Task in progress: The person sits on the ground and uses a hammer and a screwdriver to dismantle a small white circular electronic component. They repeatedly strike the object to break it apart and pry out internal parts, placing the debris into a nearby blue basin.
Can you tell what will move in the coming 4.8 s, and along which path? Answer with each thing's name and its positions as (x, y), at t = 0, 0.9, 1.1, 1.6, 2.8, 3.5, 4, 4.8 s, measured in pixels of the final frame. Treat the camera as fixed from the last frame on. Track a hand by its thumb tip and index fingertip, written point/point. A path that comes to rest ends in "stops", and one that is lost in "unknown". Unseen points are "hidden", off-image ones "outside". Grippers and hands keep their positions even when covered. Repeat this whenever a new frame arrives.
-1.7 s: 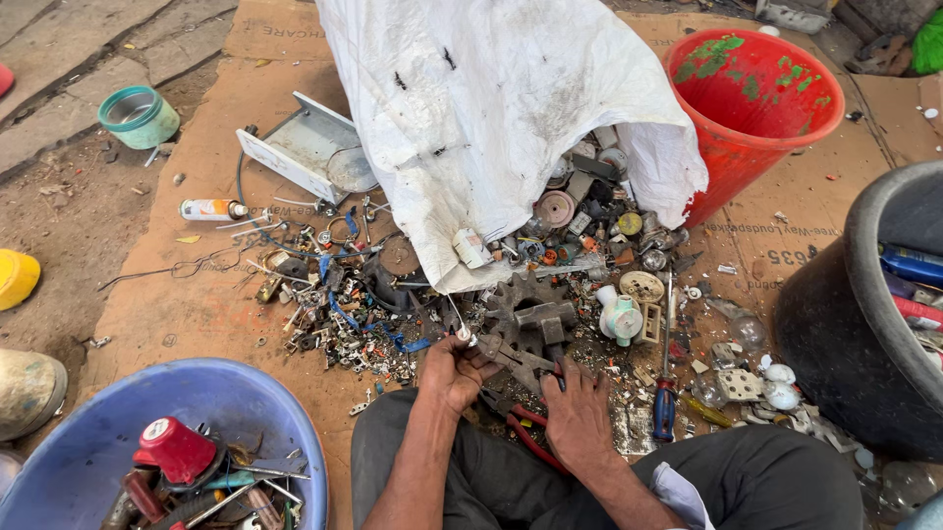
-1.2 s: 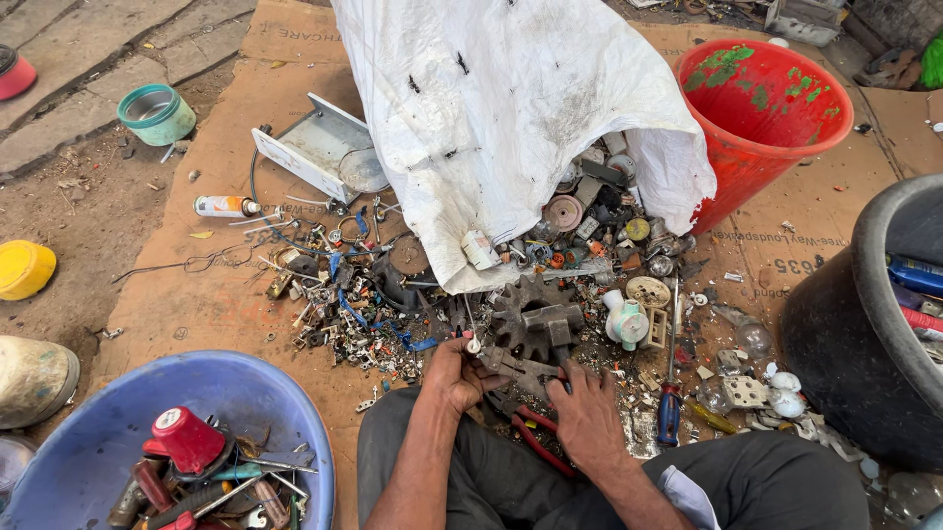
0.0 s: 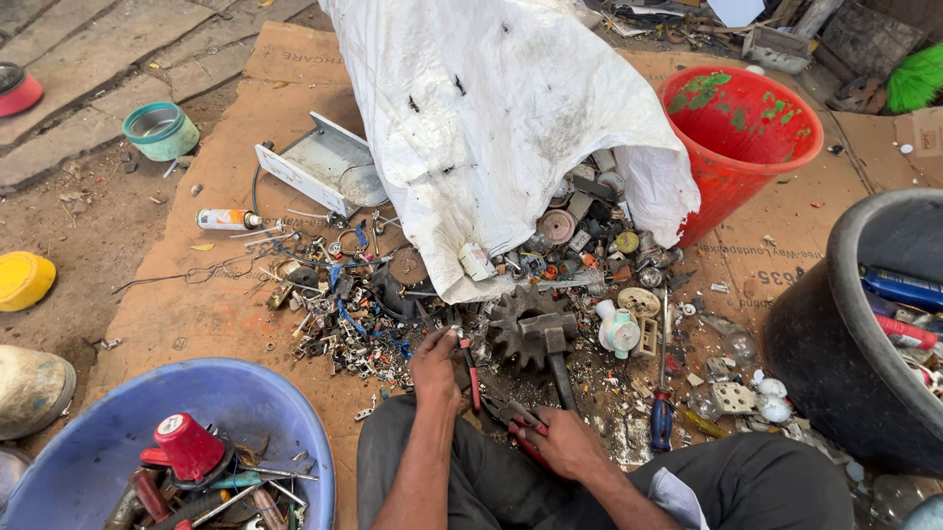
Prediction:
round cream electrical fitting base: (556, 225) (556, 225) (556, 225) (556, 225) (556, 225) (522, 201) (593, 285) (581, 319)
large red-handled cutters: (519, 421) (522, 412) (521, 414) (519, 420) (643, 366) (657, 359) stops
small metal part with wire: (446, 333) (695, 293) (794, 277) hidden hidden hidden hidden hidden
left hand: (451, 332)/(451, 326) (394, 282)/(371, 264) (769, 299)/(762, 272) (509, 379)/(505, 384) (454, 336)/(466, 357) (557, 222)/(554, 205) (594, 295)/(569, 256) (588, 321)/(575, 296)
right hand: (514, 427)/(519, 421) (538, 432)/(557, 436) (535, 440)/(549, 441) (535, 435)/(555, 438) (643, 360)/(645, 356) (601, 366)/(593, 342) (613, 274)/(590, 278) (589, 309)/(573, 323)

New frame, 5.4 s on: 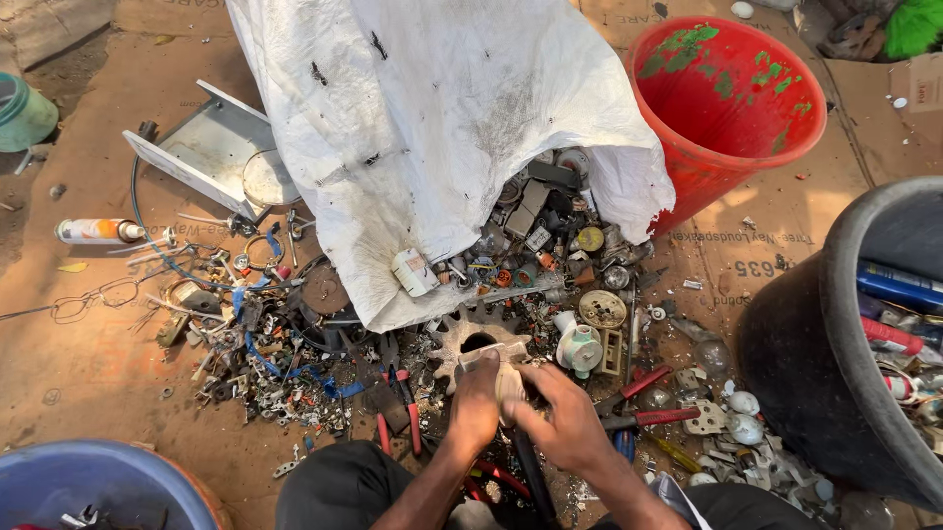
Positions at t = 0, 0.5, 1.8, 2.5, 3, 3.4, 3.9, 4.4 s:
round cream electrical fitting base: (507, 386) (508, 389) (466, 360) (412, 367) (413, 366) (372, 381) (382, 378) (405, 378)
small round cream cap: hidden (517, 391) (549, 372) (313, 340) (195, 325) stops
left hand: (486, 354)/(509, 397) (487, 357)/(509, 381) (430, 331)/(488, 339) (312, 417)/(370, 383) (332, 416)/(372, 381) (306, 414)/(337, 396) (329, 400)/(372, 381) (337, 402)/(373, 378)
right hand: (517, 408)/(521, 362) (540, 402)/(529, 363) (554, 363)/(548, 354) (428, 432)/(425, 427) (545, 479)/(540, 456) outside/(496, 518) (652, 428)/(654, 415) (621, 439)/(629, 430)

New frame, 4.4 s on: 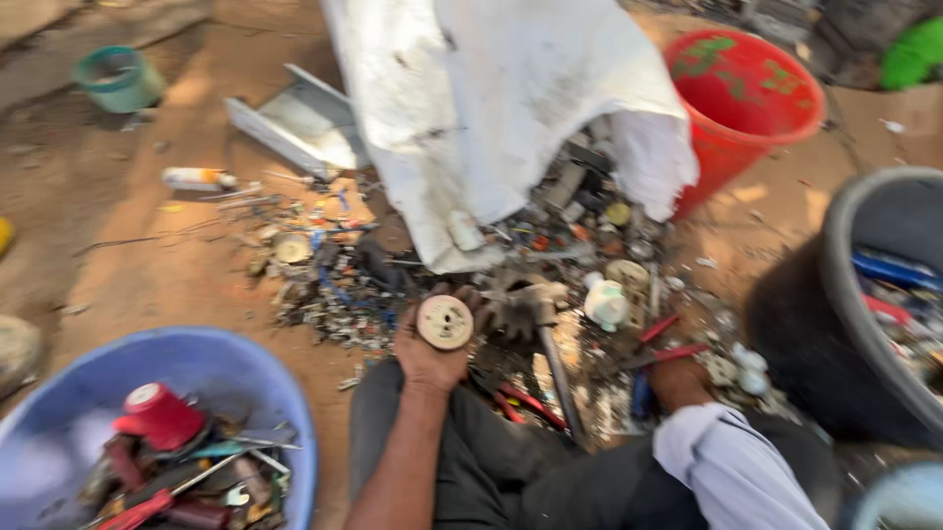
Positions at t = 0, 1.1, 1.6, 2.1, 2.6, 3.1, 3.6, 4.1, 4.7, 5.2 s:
round cream electrical fitting base: (445, 321) (492, 337) (494, 339) (494, 339) (497, 340) (496, 339) (497, 342) (492, 336) (503, 344) (511, 347)
yellow-handled screwdriver: hidden (517, 385) (528, 398) (528, 397) (527, 396) (529, 382) (533, 381) (530, 380) (541, 378) (545, 379)
left hand: (410, 305)/(441, 287) (473, 307)/(513, 309) (476, 308)/(518, 311) (474, 309)/(516, 311) (478, 307)/(517, 312) (476, 311)/(511, 313) (476, 313)/(509, 314) (489, 315)/(502, 306) (495, 311)/(515, 318) (504, 315)/(519, 328)
right hand: (636, 375)/(643, 371) (518, 385)/(499, 375) (525, 378)/(505, 393) (528, 375)/(507, 388) (528, 377)/(508, 388) (520, 387)/(522, 367) (524, 380)/(530, 374) (527, 384)/(528, 372) (540, 385)/(540, 366) (544, 388)/(541, 369)

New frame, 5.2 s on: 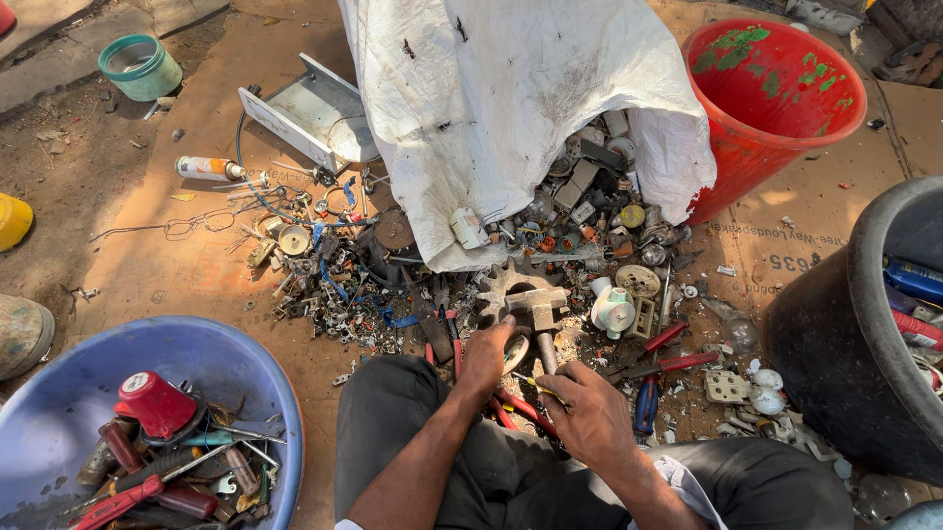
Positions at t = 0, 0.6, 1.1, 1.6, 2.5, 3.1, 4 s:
round cream electrical fitting base: (514, 352) (522, 370) (517, 379) (517, 383) (518, 385) (518, 402) (517, 387)
left hand: (508, 319)/(524, 333) (525, 331)/(533, 357) (514, 330)/(523, 369) (516, 332)/(530, 379) (518, 334)/(532, 384) (527, 345)/(528, 394) (512, 333)/(523, 364)
right hand: (542, 398)/(540, 379) (547, 408)/(543, 392) (541, 409)/(542, 395) (546, 411)/(544, 395) (544, 411)/(542, 397) (535, 418)/(555, 422) (535, 415)/(541, 391)

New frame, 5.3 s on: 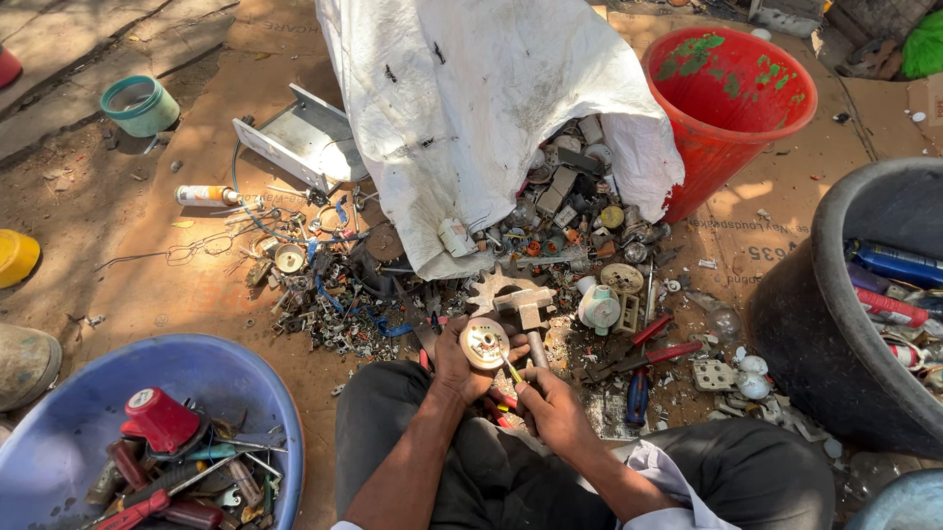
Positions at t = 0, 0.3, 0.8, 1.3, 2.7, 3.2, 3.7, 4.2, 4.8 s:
yellow-handled screwdriver: (519, 380) (518, 381) (521, 377) (533, 401) (527, 373) stops
right hand: (520, 386)/(515, 382) (514, 387)/(514, 381) (519, 385)/(525, 360) (529, 379)/(514, 389) (522, 381)/(532, 367) (514, 385)/(524, 388) (520, 377)/(533, 372) (520, 384)/(535, 367) (516, 383)/(529, 386)

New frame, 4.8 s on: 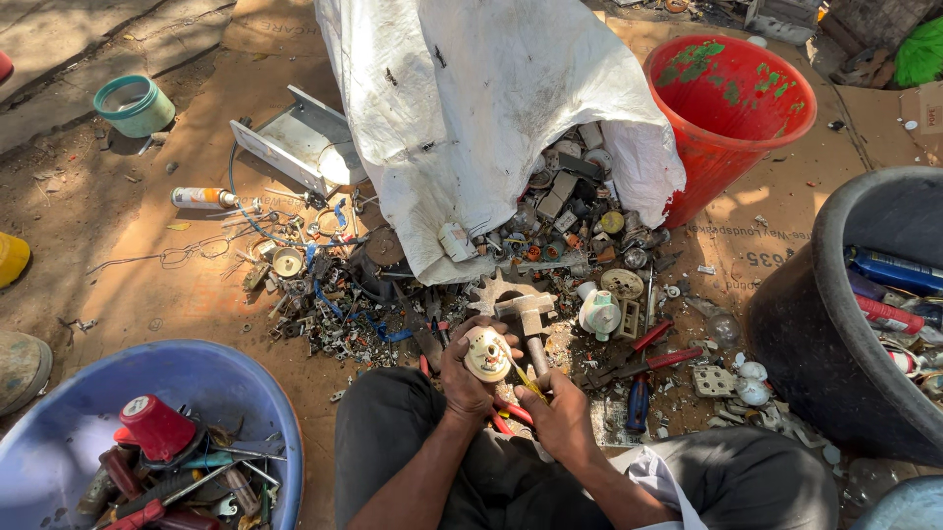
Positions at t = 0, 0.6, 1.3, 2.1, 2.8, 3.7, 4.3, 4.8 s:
round cream electrical fitting base: (486, 353) (482, 353) (482, 353) (483, 354) (484, 353) (492, 358) (515, 354) (487, 338)
yellow-handled screwdriver: (530, 384) (521, 378) (530, 382) (522, 373) (523, 377) (545, 366) (542, 379) (523, 385)
left hand: (463, 337)/(487, 322) (461, 335)/(486, 321) (460, 335)/(484, 320) (463, 337)/(484, 319) (463, 339)/(485, 320) (469, 338)/(495, 321) (503, 338)/(520, 328) (461, 311)/(498, 304)
right hand: (517, 390)/(531, 393) (520, 390)/(530, 396) (517, 389)/(541, 390) (526, 381)/(534, 383) (527, 382)/(531, 388) (529, 371)/(533, 359) (525, 377)/(518, 381) (525, 396)/(518, 386)

